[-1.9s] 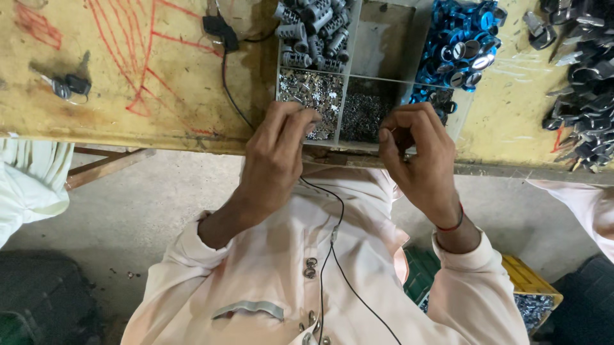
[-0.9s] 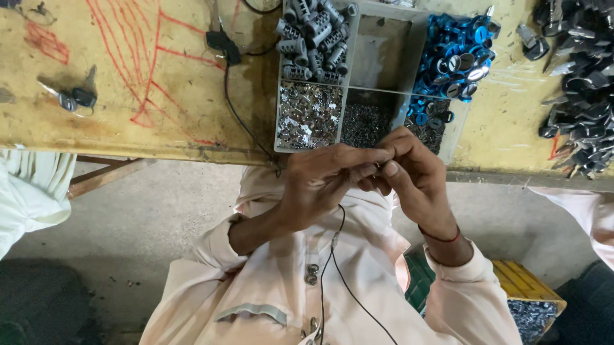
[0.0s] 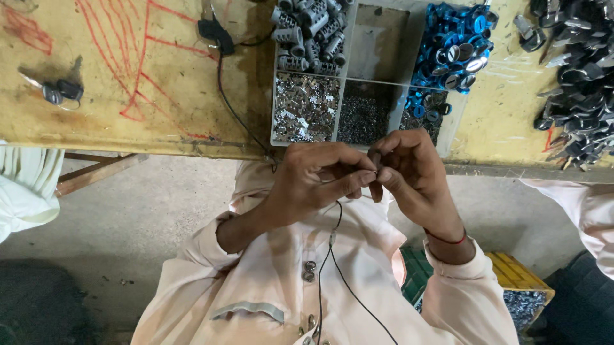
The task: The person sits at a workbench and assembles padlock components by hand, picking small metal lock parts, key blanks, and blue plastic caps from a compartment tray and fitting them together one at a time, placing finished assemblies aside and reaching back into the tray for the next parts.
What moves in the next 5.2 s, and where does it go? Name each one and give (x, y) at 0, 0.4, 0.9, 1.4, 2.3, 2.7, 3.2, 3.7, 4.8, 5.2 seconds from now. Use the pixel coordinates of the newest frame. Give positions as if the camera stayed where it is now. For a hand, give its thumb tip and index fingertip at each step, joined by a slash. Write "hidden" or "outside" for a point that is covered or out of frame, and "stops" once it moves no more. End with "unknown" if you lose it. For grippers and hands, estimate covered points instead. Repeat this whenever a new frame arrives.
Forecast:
gray lock cylinder: hidden hidden hidden hidden hidden hidden hidden hidden (323, 64) (358, 141)
small metal lock plate: (376, 172) (372, 155) (372, 158) (371, 154) (372, 160) (370, 172) (370, 167) (372, 161) (330, 156) hidden
left hand: (366, 178)/(368, 170) (366, 158)/(366, 149) (369, 163)/(367, 154) (360, 157)/(365, 150) (361, 161)/(364, 153) (362, 178)/(366, 170) (358, 166)/(366, 166) (357, 161)/(362, 156) (319, 155)/(325, 149) (338, 146)/(339, 145)
right hand: (381, 170)/(385, 148) (416, 135)/(425, 133) (427, 131)/(437, 129) (376, 160)/(383, 155) (379, 164)/(382, 158) (375, 169)/(379, 170) (372, 172)/(389, 172) (371, 164)/(386, 160) (306, 67)/(323, 46) (360, 144)/(359, 127)

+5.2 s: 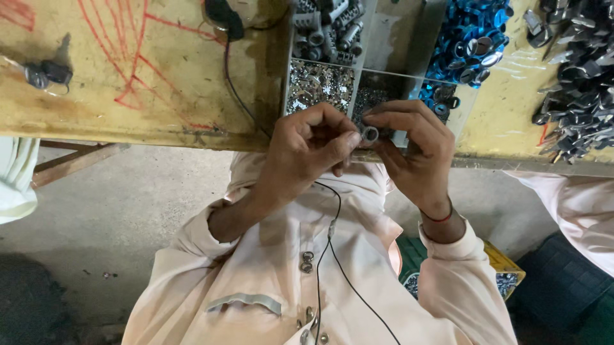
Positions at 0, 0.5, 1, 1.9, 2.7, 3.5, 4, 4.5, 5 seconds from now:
gray lock cylinder: (369, 135) (367, 150) (365, 159) (360, 157) (370, 159) (370, 155) (384, 159) (379, 158) (378, 151)
left hand: (352, 140)/(351, 139) (360, 152)/(347, 148) (355, 161)/(349, 155) (367, 167)/(366, 146) (360, 154)/(357, 153) (357, 152)/(366, 150) (360, 161)/(364, 158) (367, 160)/(361, 160) (375, 172)/(371, 146)
right hand: (370, 138)/(373, 121) (378, 147)/(377, 134) (369, 164)/(377, 147) (359, 166)/(376, 155) (369, 167)/(384, 150) (365, 161)/(383, 147) (374, 161)/(391, 139) (376, 156)/(386, 143) (376, 163)/(387, 145)

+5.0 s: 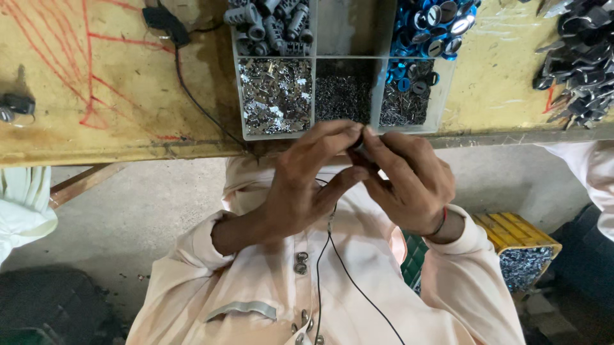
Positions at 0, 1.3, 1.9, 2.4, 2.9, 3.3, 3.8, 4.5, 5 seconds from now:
gray lock cylinder: (357, 142) (362, 148) (365, 152) (366, 151) (353, 153) (343, 155) (339, 134) (338, 136) (342, 140)
blue lock cap: hidden hidden (371, 153) (374, 151) (358, 167) (352, 155) (348, 135) (345, 137) (351, 140)
black-headed keys on a ring: hidden hidden hidden hidden hidden hidden (486, 18) (512, 70) (503, 73)
left hand: (357, 164)/(348, 137) (347, 168)/(357, 155) (354, 170)/(353, 163) (355, 167)/(346, 165) (350, 180)/(361, 168) (344, 154)/(351, 144) (347, 137)/(347, 124) (345, 137)/(345, 124) (351, 141)/(351, 128)
right hand: (359, 154)/(364, 134) (385, 159)/(382, 150) (384, 157)/(374, 142) (385, 161)/(380, 144) (369, 167)/(377, 144) (518, 39)/(521, 28) (489, 47)/(512, 23) (495, 72)/(519, 57) (488, 104)/(502, 88)

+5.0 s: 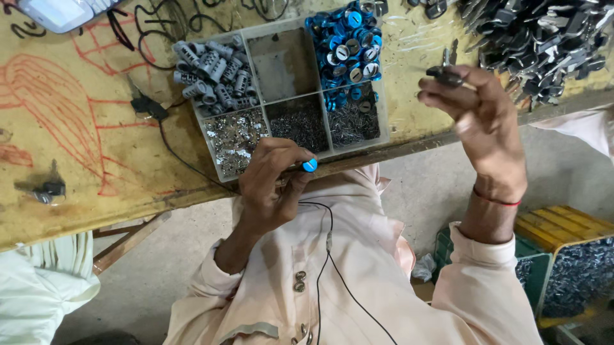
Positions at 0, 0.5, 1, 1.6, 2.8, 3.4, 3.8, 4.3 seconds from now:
gray lock cylinder: (300, 167) hidden hidden (419, 62) stops
blue lock cap: (310, 165) (336, 178) (333, 186) hidden (416, 72) stops
black-headed keys on a ring: (445, 76) (380, 176) (352, 178) (421, 84) (420, 92) stops
small metal lock plate: hidden hidden hidden hidden hidden (304, 155) (323, 156) (316, 162)
left hand: (312, 165)/(306, 154) (329, 185)/(332, 172) (317, 190)/(323, 173) (272, 158)/(262, 141) (260, 154)/(249, 154) (301, 157)/(290, 149) (310, 160)/(311, 148) (311, 169)/(306, 157)
right hand: (443, 106)/(450, 88) (380, 178)/(378, 168) (370, 181)/(354, 172) (431, 92)/(430, 59) (316, 134)/(315, 126) (334, 142)/(332, 142) (335, 152)/(328, 155) (321, 156)/(328, 142)

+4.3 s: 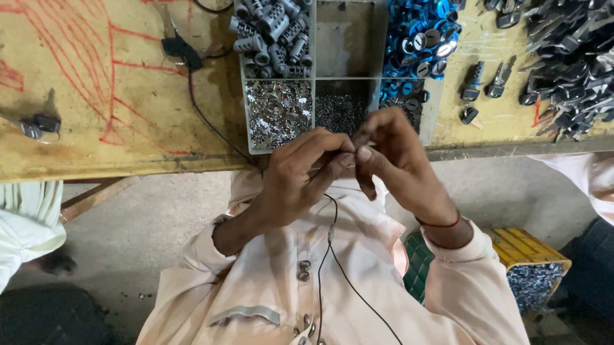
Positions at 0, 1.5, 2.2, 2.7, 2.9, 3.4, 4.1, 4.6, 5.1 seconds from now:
gray lock cylinder: hidden hidden hidden (338, 128) (360, 139) (355, 155) (345, 154) (335, 152) (357, 160)
small metal lock plate: (354, 153) (359, 159) (339, 154) (332, 154) (341, 165) (345, 155) hidden hidden hidden
left hand: (346, 159)/(345, 146) (349, 161)/(354, 153) (334, 155)/(337, 149) (327, 155)/(333, 149) (334, 162)/(337, 159) (342, 162)/(341, 159) (339, 151)/(334, 145) (331, 163)/(327, 149) (351, 175)/(351, 167)
right hand: (362, 148)/(371, 135) (368, 162)/(376, 155) (356, 99)/(356, 87) (351, 132)/(350, 103) (359, 148)/(353, 126) (368, 146)/(356, 137) (358, 151)/(351, 140) (368, 155)/(371, 136) (421, 124)/(416, 105)

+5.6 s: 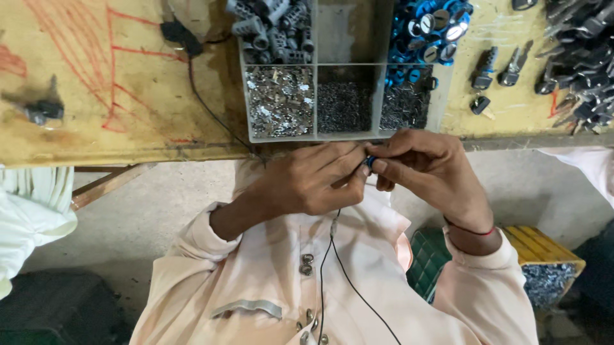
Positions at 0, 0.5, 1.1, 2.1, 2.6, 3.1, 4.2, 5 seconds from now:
gray lock cylinder: (490, 58) (490, 58) (490, 58) (358, 127) (336, 109) (346, 122) (357, 128) (345, 122)
blue lock cap: (486, 70) (486, 70) (486, 70) (363, 132) (343, 114) hidden (362, 130) (351, 128)
black-headed keys on a ring: (481, 93) (481, 93) (481, 93) (366, 148) (361, 137) (355, 144) (365, 151) (364, 153)
blue lock cap: (371, 163) (365, 179) (371, 187) (361, 161) (352, 155) (341, 159) (353, 163) hidden
left hand: (355, 171)/(351, 173) (361, 185)/(365, 183) (362, 190)/(370, 168) (359, 166)/(360, 145) (349, 157)/(345, 134) (349, 164)/(345, 140) (357, 164)/(351, 141) (363, 174)/(363, 144)
right hand: (380, 165)/(375, 157) (375, 180)/(367, 146) (389, 186)/(395, 155) (368, 183)/(392, 156) (376, 151)/(400, 137) (358, 184)/(370, 148) (379, 149)/(382, 154) (351, 185)/(380, 166)

